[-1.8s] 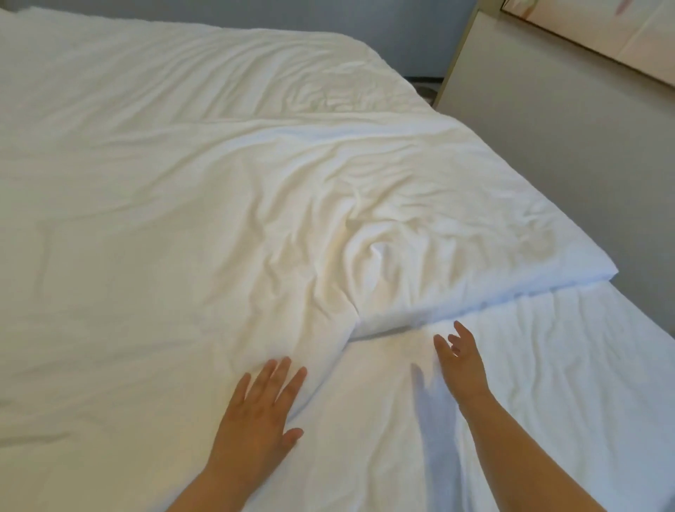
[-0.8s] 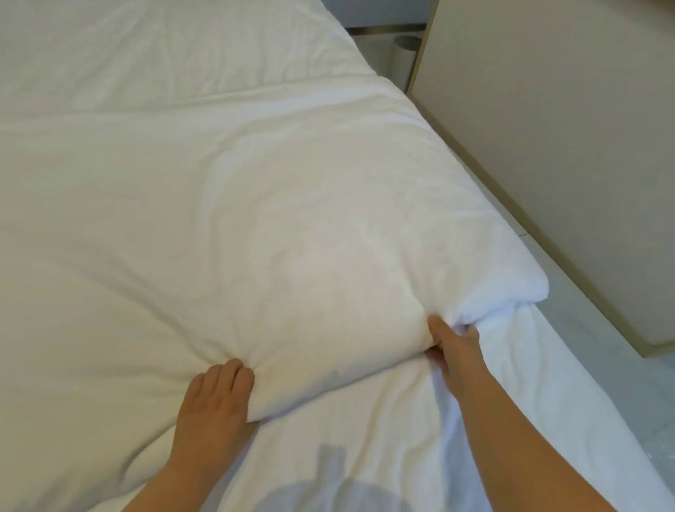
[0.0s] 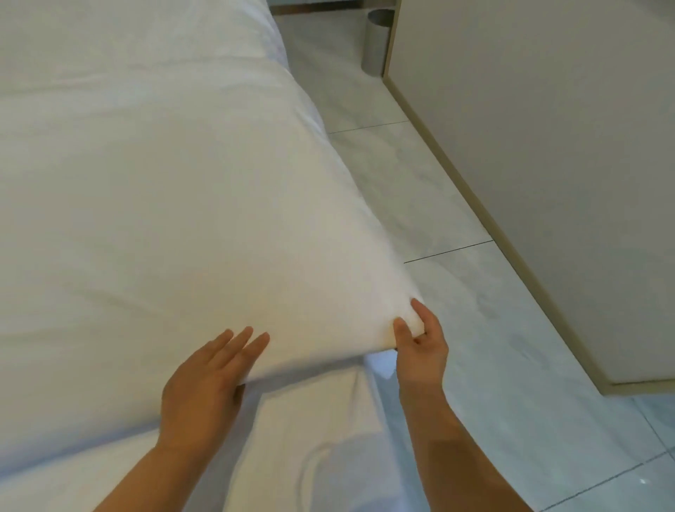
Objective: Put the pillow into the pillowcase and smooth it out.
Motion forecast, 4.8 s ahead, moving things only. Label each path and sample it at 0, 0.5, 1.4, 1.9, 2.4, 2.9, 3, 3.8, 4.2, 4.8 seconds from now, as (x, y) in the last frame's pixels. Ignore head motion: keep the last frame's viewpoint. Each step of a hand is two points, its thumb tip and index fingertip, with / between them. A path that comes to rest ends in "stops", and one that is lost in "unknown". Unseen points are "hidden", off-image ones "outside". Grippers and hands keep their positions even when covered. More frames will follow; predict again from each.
white duvet: (179, 201) (132, 205) (203, 176) (52, 253) (52, 253) (52, 253) (52, 253) (130, 2) outside outside
left hand: (234, 374)/(263, 334) (286, 364)/(269, 381) (306, 327)/(271, 320) (274, 131)/(258, 137) (256, 7)/(252, 18) outside outside outside outside outside
right hand: (396, 319)/(408, 298) (331, 324)/(340, 279) (506, 198)/(482, 190) (402, 33)/(386, 35) outside outside outside outside outside outside

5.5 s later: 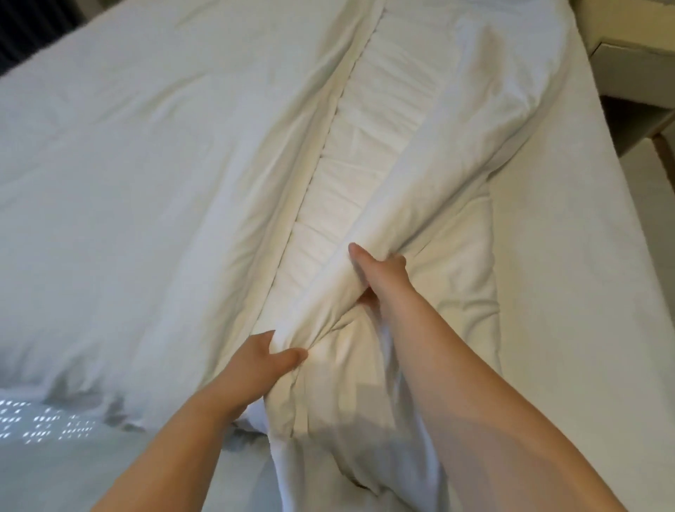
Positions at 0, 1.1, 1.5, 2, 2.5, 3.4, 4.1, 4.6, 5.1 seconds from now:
white duvet: (274, 211) (148, 199) (112, 224) (33, 218) (14, 218) (29, 137) (5, 124) (39, 147) (46, 162)
left hand: (309, 345)/(308, 347) outside/(38, 298) outside outside outside outside outside outside outside
right hand: (351, 247)/(379, 255) (69, 257)/(90, 231) outside/(20, 340) outside outside (19, 172)/(51, 168) outside outside outside

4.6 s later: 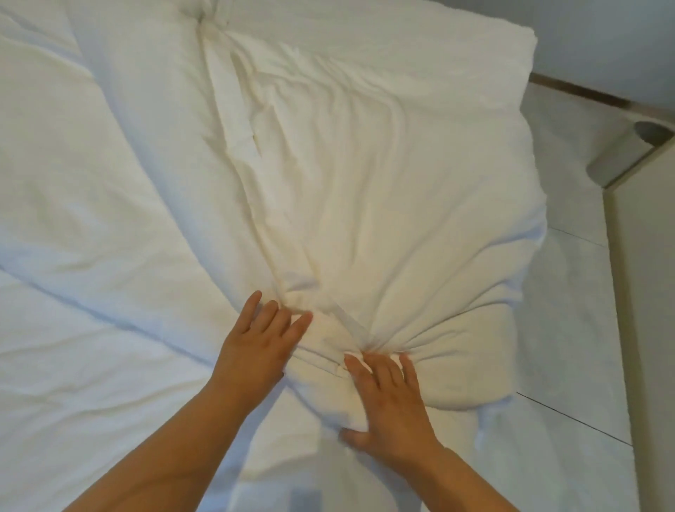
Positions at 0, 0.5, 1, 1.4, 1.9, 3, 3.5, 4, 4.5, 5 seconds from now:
white duvet: (295, 201) (306, 212) (366, 219) (356, 236) (293, 210) (85, 130) (69, 118) (6, 95) outside outside
left hand: (275, 364)/(301, 314) (313, 371)/(323, 316) (342, 271)/(350, 257) (299, 361)/(318, 344) (226, 312)/(233, 311) (9, 183)/(19, 159) outside/(10, 196) outside outside outside
right hand: (333, 451)/(348, 364) (466, 431)/(485, 364) (533, 352)/(526, 328) (466, 463)/(475, 414) (462, 440)/(463, 436) (120, 120)/(157, 130) (61, 91)/(65, 106) outside outside outside

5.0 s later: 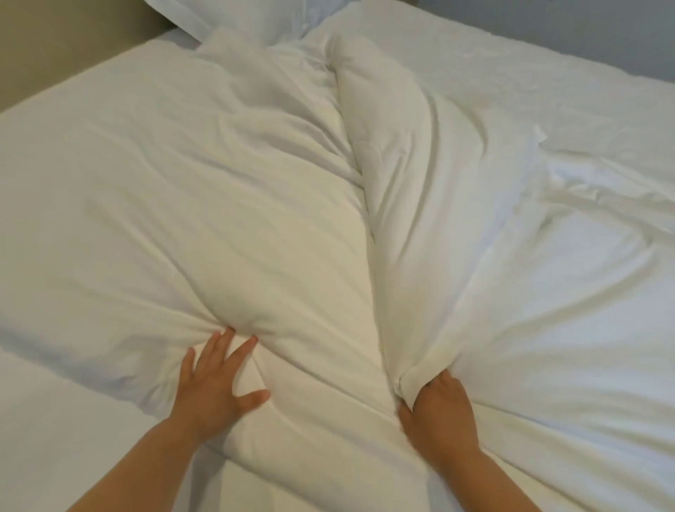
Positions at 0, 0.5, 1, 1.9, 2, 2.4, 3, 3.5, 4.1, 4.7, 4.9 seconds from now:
white duvet: (369, 264) (379, 248) (281, 236) (182, 195) (177, 189) (189, 181) (132, 182) (122, 179) (291, 268) (291, 268) outside
left hand: (265, 394)/(246, 316) (260, 395)/(237, 320) (139, 324)/(141, 320) outside outside outside outside outside (192, 317)/(206, 289) outside/(501, 470) outside
right hand: (400, 409)/(405, 428) (458, 209)/(465, 202) (213, 414)/(225, 368) (75, 286)/(52, 252) (68, 311)/(61, 260) (154, 380)/(152, 297) (52, 378)/(88, 309) (158, 381)/(156, 337) (246, 457)/(280, 406) outside outside

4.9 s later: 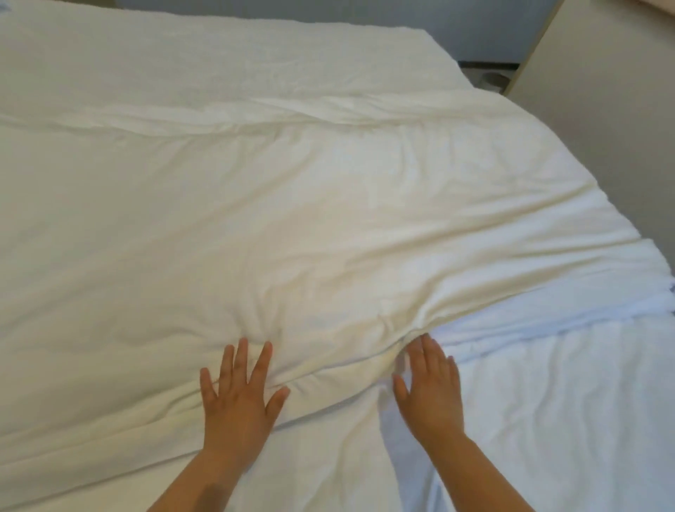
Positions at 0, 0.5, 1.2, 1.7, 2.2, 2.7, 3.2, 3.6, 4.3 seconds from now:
white duvet: (306, 253) (401, 224) (499, 200) (470, 213) (490, 222) (447, 214) (447, 214) (447, 214) (484, 139)
left hand: (281, 368)/(261, 353) (440, 339)/(405, 324) (599, 269)/(582, 267) (635, 274)/(559, 283) (648, 274)/(619, 264) (670, 259)/(649, 261) (605, 169)/(592, 168) (533, 137)/(519, 140) (527, 121)/(504, 145)
right hand: (395, 392)/(407, 369) (551, 346)/(573, 315) (668, 270)/(645, 270) (657, 302)/(627, 306) outside outside (635, 96)/(616, 95) (540, 82)/(528, 85) (481, 72)/(489, 65)

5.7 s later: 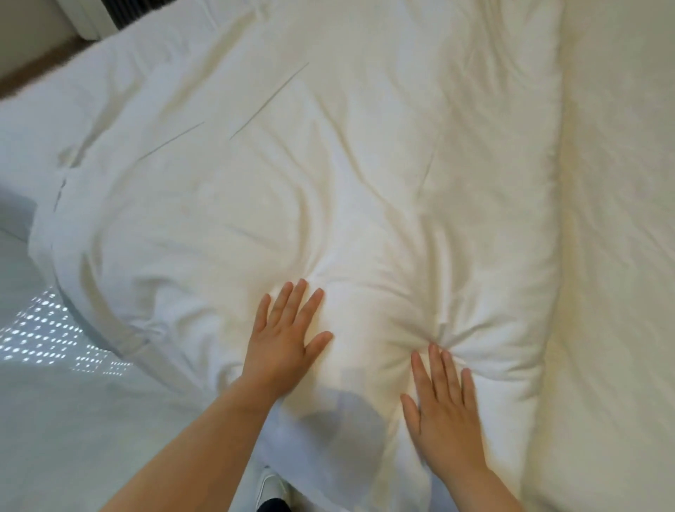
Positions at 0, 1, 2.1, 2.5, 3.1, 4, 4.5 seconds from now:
white duvet: (327, 222) (394, 281) (464, 161) (405, 111) (318, 160) (411, 17) (394, 20)
left hand: (325, 317)/(314, 299) outside (499, 254)/(485, 140) (514, 234)/(469, 219) (199, 328)/(75, 318) outside (375, 34)/(370, 26)
right hand: (408, 380)/(412, 339) (462, 454)/(435, 454) outside (399, 179)/(419, 56) (348, 187)/(364, 179) outside (521, 91)/(550, 77)

